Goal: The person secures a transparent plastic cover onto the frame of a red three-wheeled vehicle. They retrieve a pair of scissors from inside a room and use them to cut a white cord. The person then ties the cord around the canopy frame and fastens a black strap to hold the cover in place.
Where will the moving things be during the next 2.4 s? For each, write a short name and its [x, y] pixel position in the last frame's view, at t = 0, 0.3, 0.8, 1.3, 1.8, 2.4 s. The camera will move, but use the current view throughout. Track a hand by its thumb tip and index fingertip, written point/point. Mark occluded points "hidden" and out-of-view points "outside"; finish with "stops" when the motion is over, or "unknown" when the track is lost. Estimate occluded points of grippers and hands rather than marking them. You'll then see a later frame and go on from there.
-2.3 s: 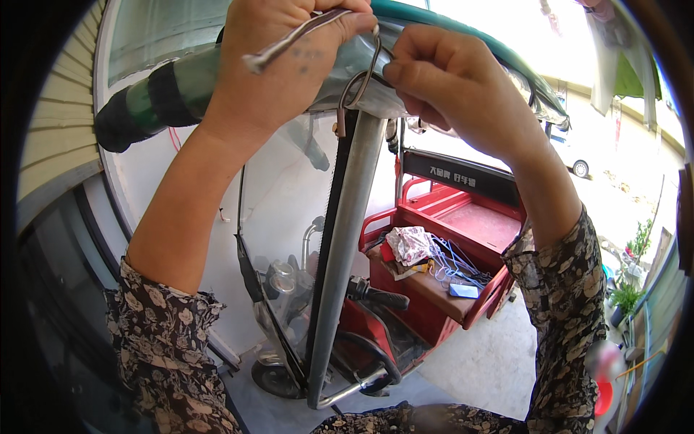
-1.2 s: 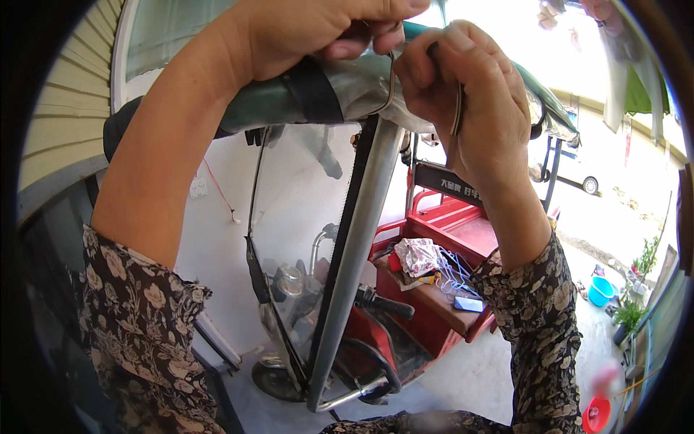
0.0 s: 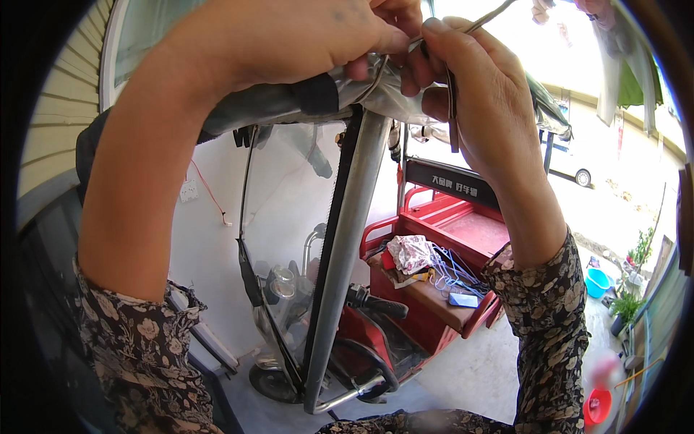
white cord: [410, 46] [437, 35] [461, 44] [455, 59] [369, 71] [360, 80]
left hand: [422, 32]/[422, 58] [409, 56]/[408, 58] [398, 59]/[396, 50] [394, 59]/[386, 54] [426, 23]/[422, 51] [369, 35]/[378, 23]
right hand: [435, 29]/[413, 53] [459, 24]/[447, 51] [458, 18]/[444, 39] outside/[452, 37] [457, 11]/[440, 39] [418, 21]/[406, 22]

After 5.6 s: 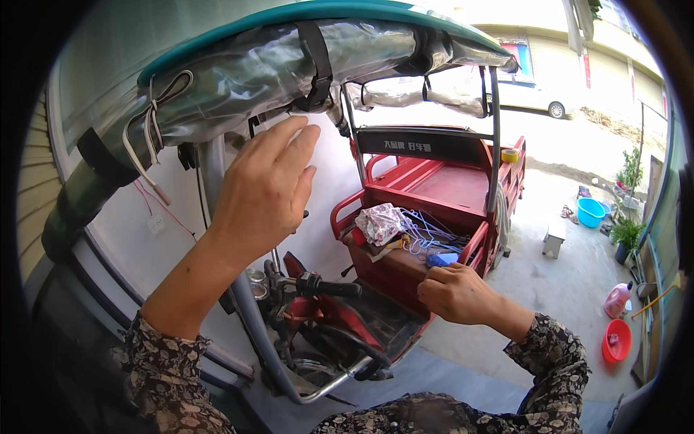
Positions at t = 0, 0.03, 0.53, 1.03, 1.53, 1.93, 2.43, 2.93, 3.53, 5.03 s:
black buckle strap: [321, 76] [321, 76] [323, 81] [321, 88] [324, 90] [311, 90] stops
left hand: [299, 165]/[308, 126] [307, 159]/[309, 120] [326, 107]/[320, 94] [317, 114]/[320, 102] [305, 127]/[293, 93] [300, 96]/[285, 100] [283, 93]/[288, 85] [286, 89]/[291, 87] [294, 89]/[295, 86] [290, 94]/[291, 93]
right hand: [428, 300]/[434, 296] [432, 302]/[437, 298] [441, 266]/[440, 259] [351, 103]/[345, 97] [321, 113]/[329, 99] [307, 118]/[304, 101] [295, 124]/[298, 88] [298, 126]/[301, 95] [295, 123]/[301, 90] [293, 123]/[302, 92]

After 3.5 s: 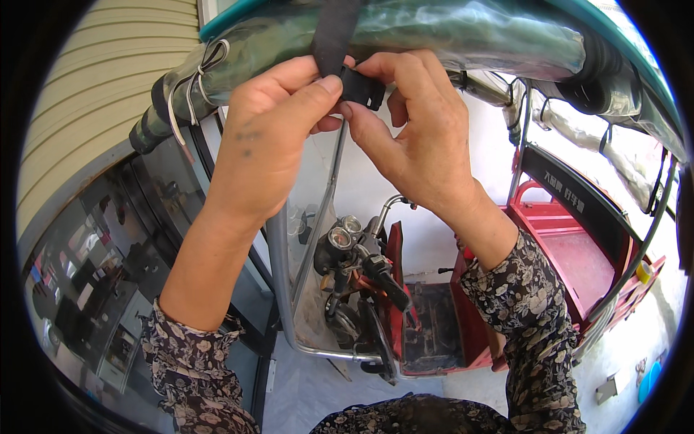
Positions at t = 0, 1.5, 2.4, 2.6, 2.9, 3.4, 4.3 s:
left hand: [335, 73]/[360, 66] [335, 79]/[355, 74] [316, 102]/[333, 51] [316, 97]/[344, 58] [323, 105]/[338, 70] [325, 105]/[345, 67] [310, 108]/[333, 74]

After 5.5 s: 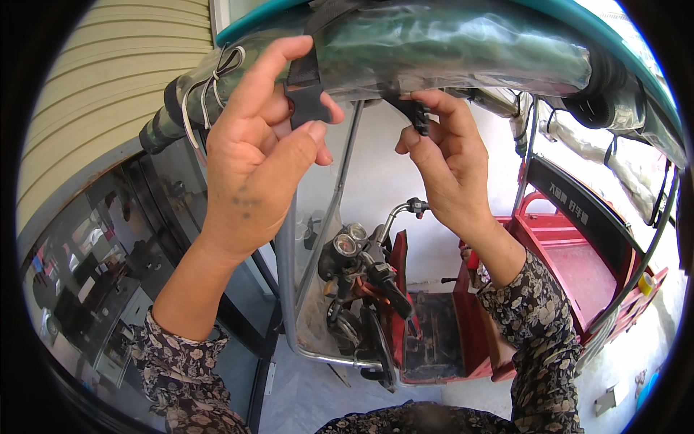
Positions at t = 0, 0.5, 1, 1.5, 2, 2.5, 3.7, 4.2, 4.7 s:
black buckle strap: [308, 98] [299, 88] [295, 84] [315, 79] [303, 76] outside outside [289, 16] [379, 101]
rolled transparent plastic cover: [401, 50] [401, 50] [401, 50] [401, 50] [401, 50] [401, 50] [414, 73] [432, 73] [422, 71]
left hand: [318, 126]/[312, 53] [296, 114]/[297, 68] [289, 113]/[285, 67] [292, 119]/[303, 83] [274, 108]/[281, 79] outside outside [235, 23]/[261, 1] [354, 157]/[364, 119]
right hand: [410, 135]/[414, 99] [422, 125]/[415, 113] [443, 122]/[433, 116] [433, 130]/[431, 125] [430, 131]/[428, 125] [427, 134]/[425, 127] [379, 134]/[391, 90] [390, 137]/[399, 93] [390, 133]/[402, 91]

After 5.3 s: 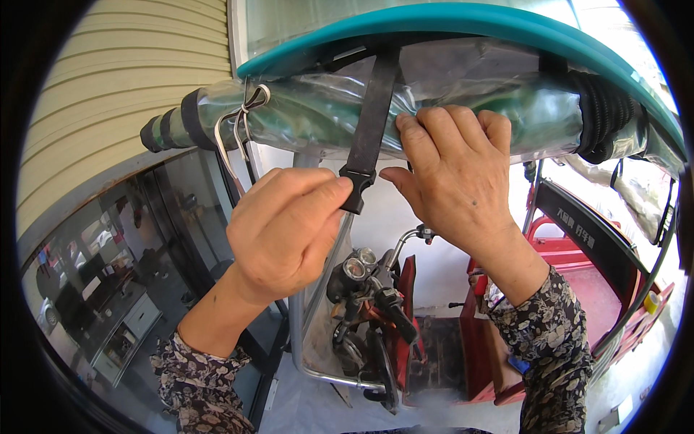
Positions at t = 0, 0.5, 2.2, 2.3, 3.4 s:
black buckle strap: [362, 161] [336, 147] [349, 122] [346, 124] [464, 80]
rolled transparent plastic cover: [423, 114] [418, 111] [430, 82] stops
left hand: [333, 204]/[343, 181] [305, 183]/[301, 156] [376, 156]/[378, 122] [374, 156]/[376, 121] [438, 101]/[446, 62]
right hand: [398, 174]/[409, 129] [397, 176]/[406, 125] [424, 140]/[422, 139] [421, 139]/[419, 139] [417, 158]/[423, 144]

